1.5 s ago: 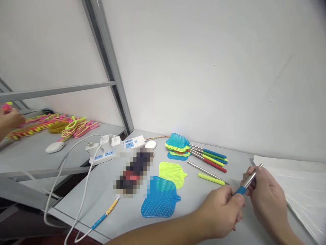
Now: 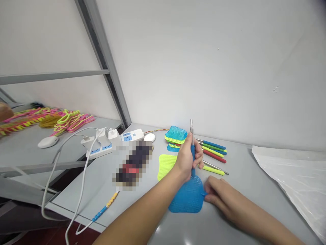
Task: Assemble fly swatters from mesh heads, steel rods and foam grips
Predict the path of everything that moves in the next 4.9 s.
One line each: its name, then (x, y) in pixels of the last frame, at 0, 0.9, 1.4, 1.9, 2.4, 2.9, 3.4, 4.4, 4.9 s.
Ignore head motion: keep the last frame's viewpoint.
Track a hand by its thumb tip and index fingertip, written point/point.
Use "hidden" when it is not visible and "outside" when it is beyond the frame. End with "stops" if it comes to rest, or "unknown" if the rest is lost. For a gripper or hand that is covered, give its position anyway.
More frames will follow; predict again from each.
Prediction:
blue mesh swatter head: (187, 195) (221, 159) (263, 143) (261, 146) (254, 145) (258, 145) (251, 148) (234, 133) (202, 120)
steel rod with blue foam grip: (193, 150) (205, 154) (231, 185) (227, 181) (222, 187) (221, 186) (220, 186) (218, 178) (215, 169)
left hand: (190, 132)/(198, 149) (219, 153)/(221, 159) (232, 179)/(234, 199) (229, 175)/(231, 195) (228, 170)/(225, 190) (228, 170)/(224, 188) (227, 170)/(224, 188) (220, 157)/(225, 179) (210, 154)/(222, 161)
right hand: (206, 193)/(209, 198) (226, 172)/(223, 170) (264, 144)/(267, 160) (262, 146)/(260, 156) (256, 145)/(257, 158) (257, 147)/(256, 158) (250, 149)/(251, 159) (242, 156)/(234, 164) (214, 177)/(208, 171)

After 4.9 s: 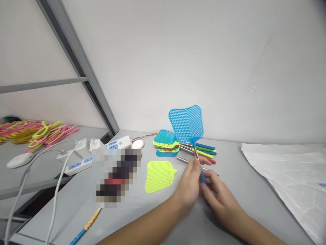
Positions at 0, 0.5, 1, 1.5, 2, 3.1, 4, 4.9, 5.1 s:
blue mesh swatter head: (187, 124) (162, 142) (147, 134) (139, 127) (167, 125) (112, 116) (88, 148) (59, 161) (58, 149)
steel rod with blue foam grip: (202, 174) (203, 175) (201, 173) (203, 174) (214, 193) (210, 172) (208, 169) (205, 168) (206, 166)
left hand: (195, 158)/(209, 165) (176, 151)/(190, 153) (161, 140)/(173, 145) (174, 148)/(186, 155) (202, 162)/(215, 169) (189, 157)/(202, 162) (198, 162)/(210, 171) (191, 157)/(196, 175) (194, 153)/(192, 174)
right hand: (201, 183)/(197, 177) (204, 181)/(201, 178) (204, 180)/(200, 179) (204, 178)/(203, 182) (204, 175)/(211, 191) (211, 176)/(212, 183) (218, 172)/(227, 178) (218, 171)/(218, 168) (217, 170)/(221, 173)

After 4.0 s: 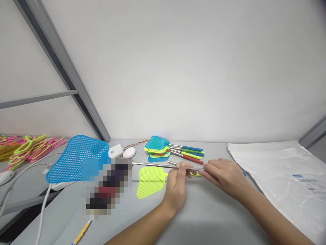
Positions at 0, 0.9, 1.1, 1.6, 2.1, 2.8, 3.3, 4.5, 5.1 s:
blue mesh swatter head: (79, 159) (52, 173) (51, 162) (57, 145) (55, 124) (35, 117) (32, 136) (45, 144) (72, 162)
steel rod with blue foam grip: (194, 169) (190, 169) (191, 167) (209, 164) (203, 172) (192, 172) (183, 175) (205, 184) (180, 191)
left hand: (183, 164)/(195, 171) (177, 160)/(182, 176) (179, 156)/(179, 175) (168, 149)/(167, 167) (146, 143)/(145, 162) (125, 141)/(128, 157) (130, 151)/(136, 163) (86, 149)/(98, 153) (121, 168)/(136, 170)
right hand: (202, 172)/(211, 176) (202, 171)/(203, 168) (201, 170)/(205, 172) (234, 169)/(238, 173) (266, 189)/(274, 194) (244, 187)/(255, 195) (238, 192)/(239, 189) unknown

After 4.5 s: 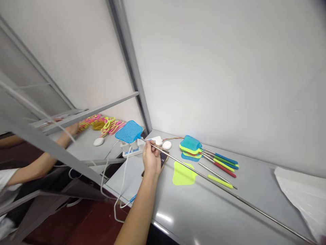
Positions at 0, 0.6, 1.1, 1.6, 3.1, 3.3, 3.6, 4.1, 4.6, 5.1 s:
blue mesh swatter head: (129, 132) (148, 147) (147, 147) (142, 139) (153, 152) (153, 149) (167, 155) (153, 150) (179, 165) (166, 155)
steel rod with blue foam grip: (239, 198) (230, 199) (275, 217) (259, 204) (254, 214) (255, 211) (296, 243) (256, 215) (236, 205) (227, 199)
left hand: (148, 139)/(154, 143) (173, 162)/(183, 167) (173, 158)/(180, 161) (159, 147)/(166, 149) (163, 156)/(165, 156) (160, 153)/(163, 154) (177, 161)/(181, 160) (162, 153)/(165, 153) (191, 173)/(196, 172) (181, 164)/(185, 164)

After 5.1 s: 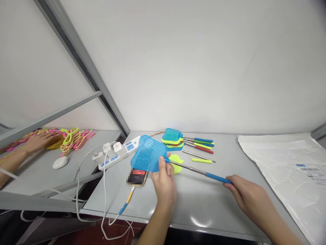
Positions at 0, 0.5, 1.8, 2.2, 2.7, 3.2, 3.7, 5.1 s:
blue mesh swatter head: (149, 154) (157, 160) (173, 134) stops
steel rod with blue foam grip: (209, 175) (198, 176) (197, 139) stops
lime green mesh swatter head: (175, 164) (175, 164) (175, 164) (175, 164) (172, 161) (175, 173) (176, 177) (174, 168)
steel rod: (198, 156) (198, 156) (198, 156) (198, 156) (198, 156) (191, 155) (188, 156) (171, 144)
lime green foam grip: (202, 161) (202, 161) (202, 161) (202, 161) (202, 161) (196, 158) (197, 157) (194, 158)
left hand: (164, 157)/(168, 157) (168, 163)/(173, 163) (192, 160)/(196, 158) (188, 158)/(192, 158) (177, 171)/(179, 164) (178, 174)/(180, 175) (179, 174)/(179, 167) (180, 141)/(185, 150)
right hand: (227, 188)/(228, 190) (218, 186)/(222, 194) (205, 143)/(204, 143) (206, 144)/(205, 141) (200, 156)/(202, 156) (196, 159)/(199, 158) (195, 158)/(195, 157) (193, 161)/(188, 157)

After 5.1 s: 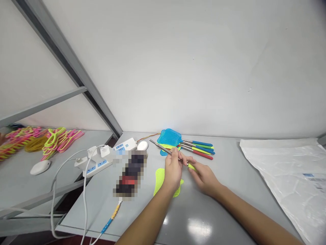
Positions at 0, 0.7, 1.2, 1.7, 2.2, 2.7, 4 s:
lime green mesh swatter head: (167, 182) (167, 182) (167, 182) (167, 182) (174, 186) (170, 190) (180, 221)
steel rod: (166, 150) (182, 156) (186, 158) (188, 158) (186, 163) (181, 171) (204, 215)
lime green foam grip: (192, 167) (198, 166) (197, 165) (196, 164) (198, 170) (191, 178) hidden
left hand: (176, 148)/(182, 159) (174, 151)/(183, 147) (180, 152)/(187, 157) (185, 152)/(192, 157) (178, 175)/(179, 164) (180, 197)/(171, 171) (185, 221)/(185, 193)
right hand: (190, 170)/(185, 165) (193, 168)/(189, 166) (192, 168)/(188, 167) (191, 166)/(189, 168) (191, 167)/(198, 173) (188, 173)/(193, 177) (218, 219)/(212, 207)

